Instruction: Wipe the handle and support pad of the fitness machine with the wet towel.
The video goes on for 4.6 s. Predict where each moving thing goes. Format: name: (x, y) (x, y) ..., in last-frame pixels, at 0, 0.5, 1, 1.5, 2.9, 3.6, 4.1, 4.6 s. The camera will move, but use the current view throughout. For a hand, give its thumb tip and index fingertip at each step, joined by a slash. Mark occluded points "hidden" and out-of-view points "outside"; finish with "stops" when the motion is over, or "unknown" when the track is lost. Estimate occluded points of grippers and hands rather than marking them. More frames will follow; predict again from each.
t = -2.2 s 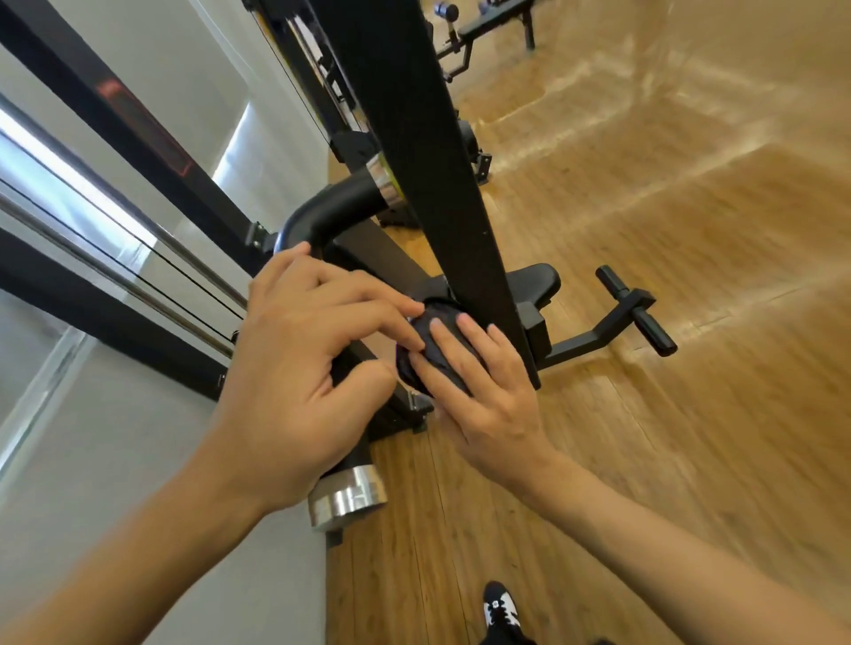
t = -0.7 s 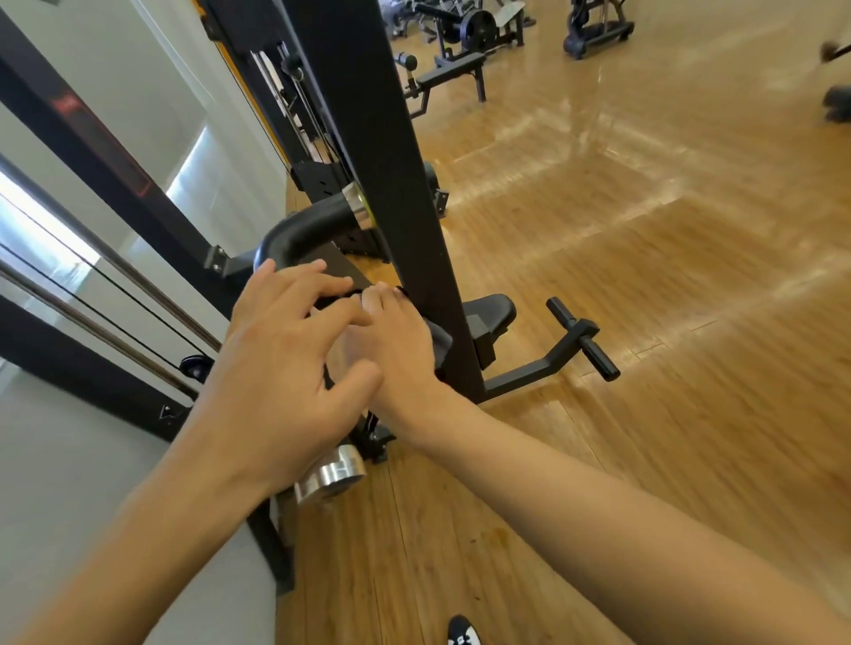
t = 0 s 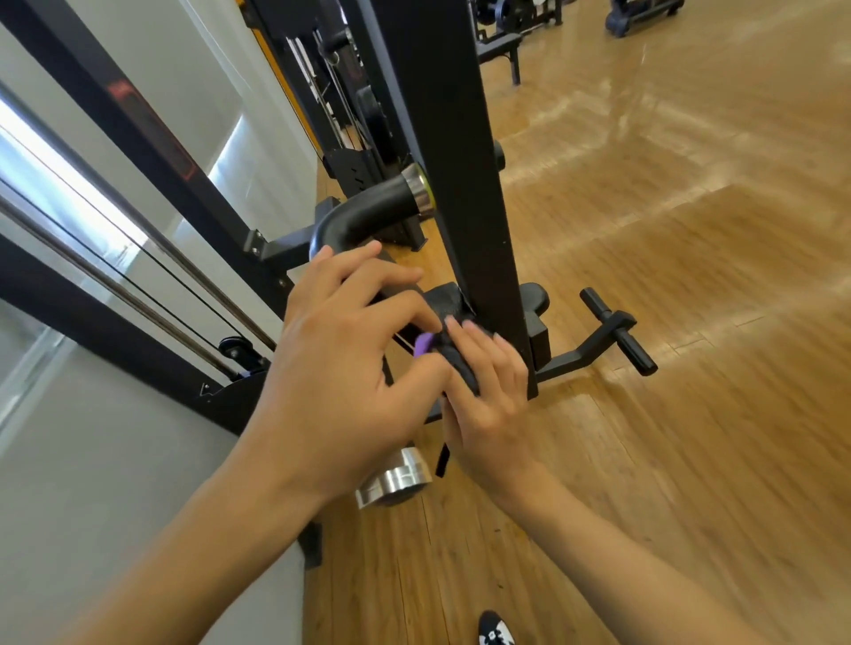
gray and purple towel: (455, 356) (494, 395) (502, 408) (422, 354) (734, 258) (833, 53) outside (621, 0)
left hand: (436, 346)/(456, 330) (464, 380)/(477, 363) (417, 358)/(433, 352) (425, 345)/(432, 340) (699, 269)/(617, 278) (757, 60)/(698, 93) outside/(693, 24) (603, 10)/(578, 33)
right hand: (444, 366)/(436, 336) (487, 410)/(492, 377) (496, 410)/(492, 383) (412, 368)/(420, 335) (713, 267)/(700, 248) (806, 55)/(819, 58) outside (613, 3)/(616, 6)

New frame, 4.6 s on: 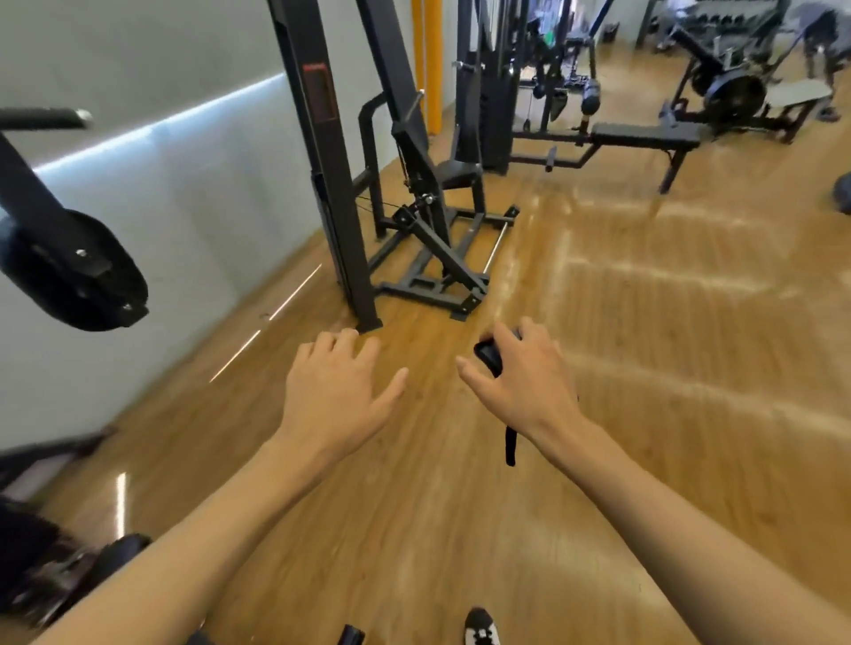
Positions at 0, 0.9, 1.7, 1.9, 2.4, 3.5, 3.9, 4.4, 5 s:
gray and purple towel: (492, 356) (354, 136) (161, 130) (112, 138) (16, 176) outside outside outside (34, 243)
left hand: (405, 368)/(373, 357) (313, 151)/(292, 171) (150, 137)/(136, 165) (109, 142)/(108, 175) (29, 185)/(33, 216) outside outside outside outside
right hand: (457, 358)/(484, 357) (340, 136)/(345, 140) (152, 134)/(156, 134) (104, 139)/(106, 144) (14, 177)/(5, 184) outside outside outside (40, 245)/(4, 240)

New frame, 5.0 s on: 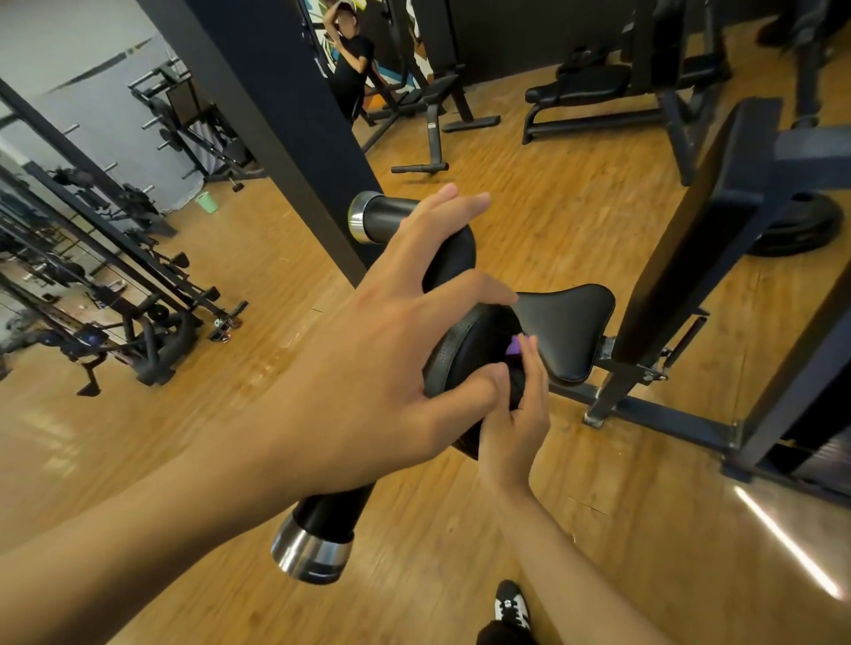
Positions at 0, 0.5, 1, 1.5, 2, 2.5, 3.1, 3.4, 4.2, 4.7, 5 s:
gray and purple towel: (515, 367) (532, 338) (518, 324) (509, 323) (540, 257) (524, 294) (548, 271) (553, 279) (555, 289) (544, 289) (547, 267)
left hand: (498, 366)/(519, 310) (521, 358)/(523, 320) (523, 348)/(525, 315) (537, 318)/(497, 157) (585, 293)/(561, 183) (572, 317)/(553, 206) (571, 301)/(554, 204) (558, 322)/(547, 213) (557, 310)/(537, 179) (566, 290)/(546, 160) (575, 288)/(549, 154)
right hand: (501, 362)/(519, 329) (530, 329)/(530, 300) (500, 323)/(521, 287) (496, 345)/(518, 299) (533, 243)/(553, 212) (522, 290)/(527, 259) (539, 272)/(536, 244) (554, 282)/(556, 256) (557, 298)/(556, 267) (506, 336)/(536, 290) (536, 268)/(558, 234)

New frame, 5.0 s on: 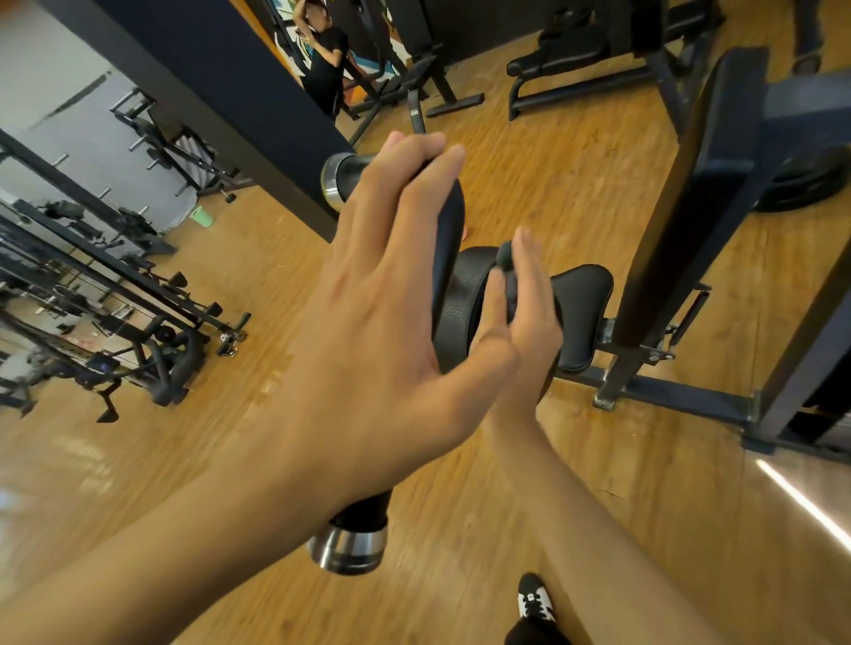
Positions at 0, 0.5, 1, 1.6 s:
gray and purple towel: (508, 277) (499, 300) (505, 268) (538, 304)
left hand: (507, 326)/(463, 167) (501, 275)/(492, 152) (502, 297)/(492, 185) (492, 320)/(482, 210)
right hand: (495, 280)/(517, 238) (495, 294)/(506, 258) (506, 275)/(508, 243) (539, 298)/(532, 275)

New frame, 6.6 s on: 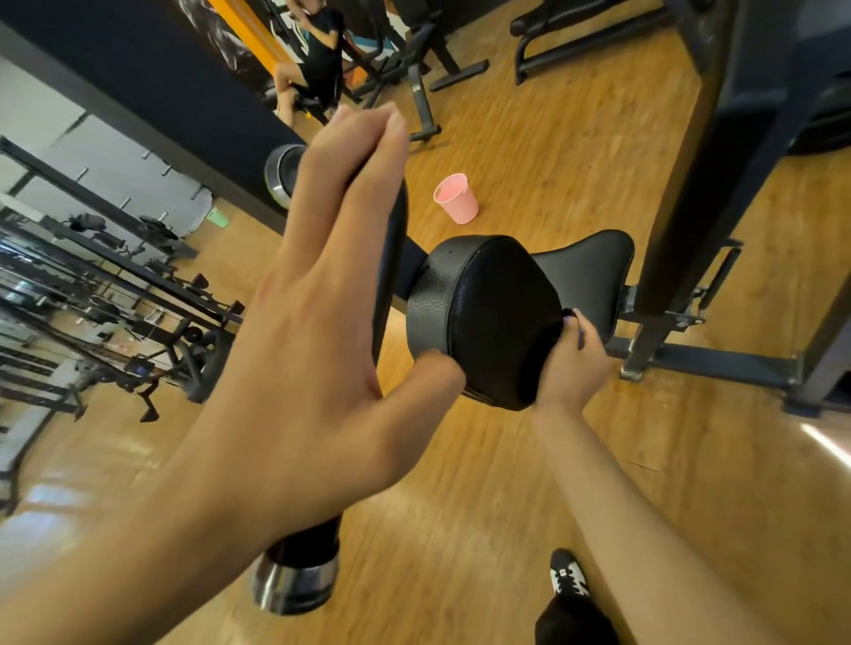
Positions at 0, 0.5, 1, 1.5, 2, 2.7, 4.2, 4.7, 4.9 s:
gray and purple towel: hidden (510, 340) (475, 353) (485, 374) (502, 360) (424, 340) (519, 369) (553, 355) (536, 370)

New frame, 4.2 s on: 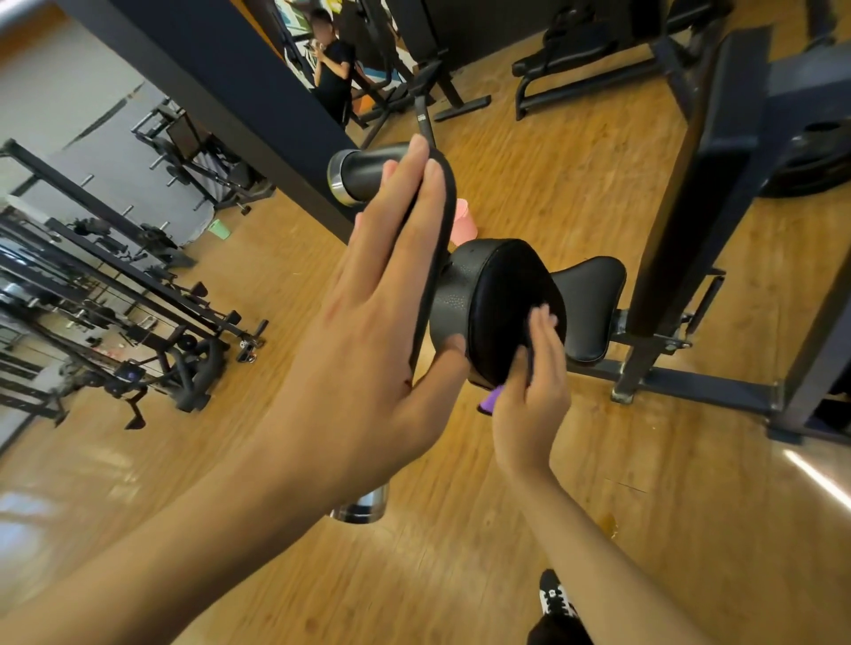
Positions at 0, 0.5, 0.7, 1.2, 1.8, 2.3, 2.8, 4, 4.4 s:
gray and purple towel: (519, 370) (549, 361) (533, 374) (564, 315) (564, 308) (522, 264) (480, 295) (587, 277) (491, 251)
left hand: (449, 333)/(423, 173) (462, 355)/(429, 180) (467, 361)/(430, 180) (461, 362)/(421, 185) (479, 359)/(434, 177) (484, 349)/(440, 174) (481, 338)/(443, 163) (491, 340)/(458, 164) (495, 350)/(455, 173)
right hand: (522, 345)/(537, 306) (548, 358)/(566, 327) (533, 360)/(548, 325) (568, 311)/(578, 290) (555, 297)/(564, 272) (517, 263)/(521, 227) (470, 300)/(470, 271) (584, 274)/(570, 269) (484, 226)/(476, 202)

